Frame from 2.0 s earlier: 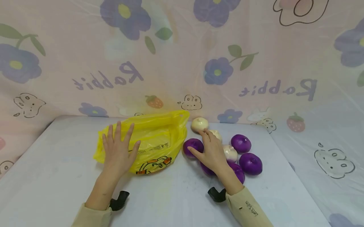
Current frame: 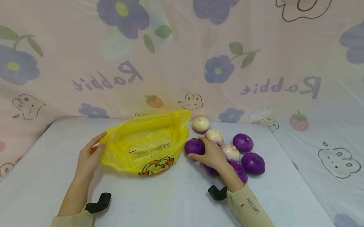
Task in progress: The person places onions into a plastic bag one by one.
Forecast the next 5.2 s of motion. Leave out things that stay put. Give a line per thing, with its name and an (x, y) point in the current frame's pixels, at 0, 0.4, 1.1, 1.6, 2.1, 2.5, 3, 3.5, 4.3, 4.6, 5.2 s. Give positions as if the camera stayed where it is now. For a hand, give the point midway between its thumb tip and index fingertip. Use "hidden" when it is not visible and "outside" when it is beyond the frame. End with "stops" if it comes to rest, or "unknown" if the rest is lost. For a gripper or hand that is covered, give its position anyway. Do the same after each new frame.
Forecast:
purple onion: (195, 148) (198, 146) (201, 135) (194, 127) (180, 121) (170, 123) (164, 131) (165, 136) (164, 141) stops
right hand: (196, 147) (199, 144) (203, 134) (196, 126) (181, 119) (171, 120) (165, 129) (165, 135) (165, 140) (166, 138) (171, 133)

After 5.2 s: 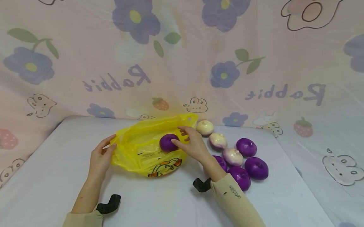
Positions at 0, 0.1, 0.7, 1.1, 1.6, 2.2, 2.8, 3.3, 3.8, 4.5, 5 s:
white onion with purple tinge: (218, 141) (218, 141) (218, 141) (218, 141) (218, 141) (216, 139) (213, 139) (210, 136) (205, 127) (180, 127) (167, 133)
right hand: (176, 135) (178, 134) (192, 133) (202, 131) (213, 130) (218, 134) (215, 138) (212, 134) (205, 126) (180, 126) (167, 133)

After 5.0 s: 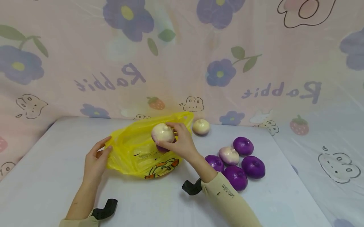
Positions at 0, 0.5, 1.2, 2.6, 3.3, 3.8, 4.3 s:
white onion with purple tinge: (163, 134) (153, 140) (149, 146) (150, 152) stops
right hand: (163, 134) (153, 141) (148, 147) (162, 144) (185, 137) (197, 141) (205, 148)

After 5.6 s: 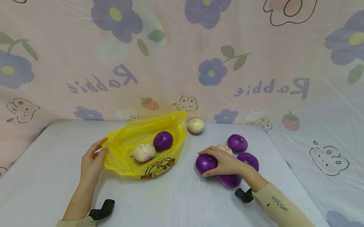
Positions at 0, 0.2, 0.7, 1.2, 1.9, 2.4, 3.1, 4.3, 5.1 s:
purple onion: (206, 164) (205, 164) (200, 159) (193, 151) (179, 139) (165, 133) (151, 130) (141, 133) (144, 135)
right hand: (202, 165) (201, 165) (196, 159) (189, 151) (176, 139) (162, 132) (147, 128) (138, 131) (148, 131)

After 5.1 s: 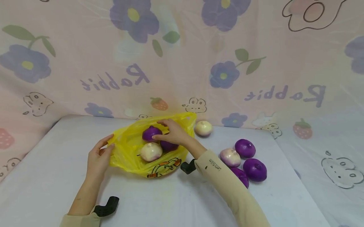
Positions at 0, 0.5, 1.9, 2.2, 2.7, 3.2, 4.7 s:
white onion: (203, 128) (203, 128) (203, 128) (203, 128) (203, 128) (203, 128) (204, 116)
right hand: (157, 130) (164, 129) (200, 118) (203, 118) (203, 120) (204, 125) (206, 113)

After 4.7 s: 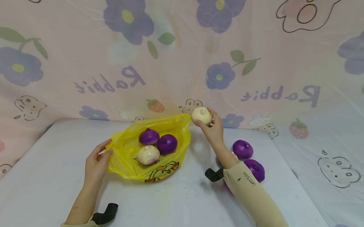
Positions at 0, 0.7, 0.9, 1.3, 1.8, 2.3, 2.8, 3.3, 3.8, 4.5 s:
white onion: (201, 117) (188, 110) (179, 115) (167, 117) (158, 125) (161, 128) (162, 134) stops
right hand: (203, 114) (191, 109) (181, 112) (169, 115) (159, 123) (161, 125) (164, 130) (164, 129) (171, 128) (189, 129)

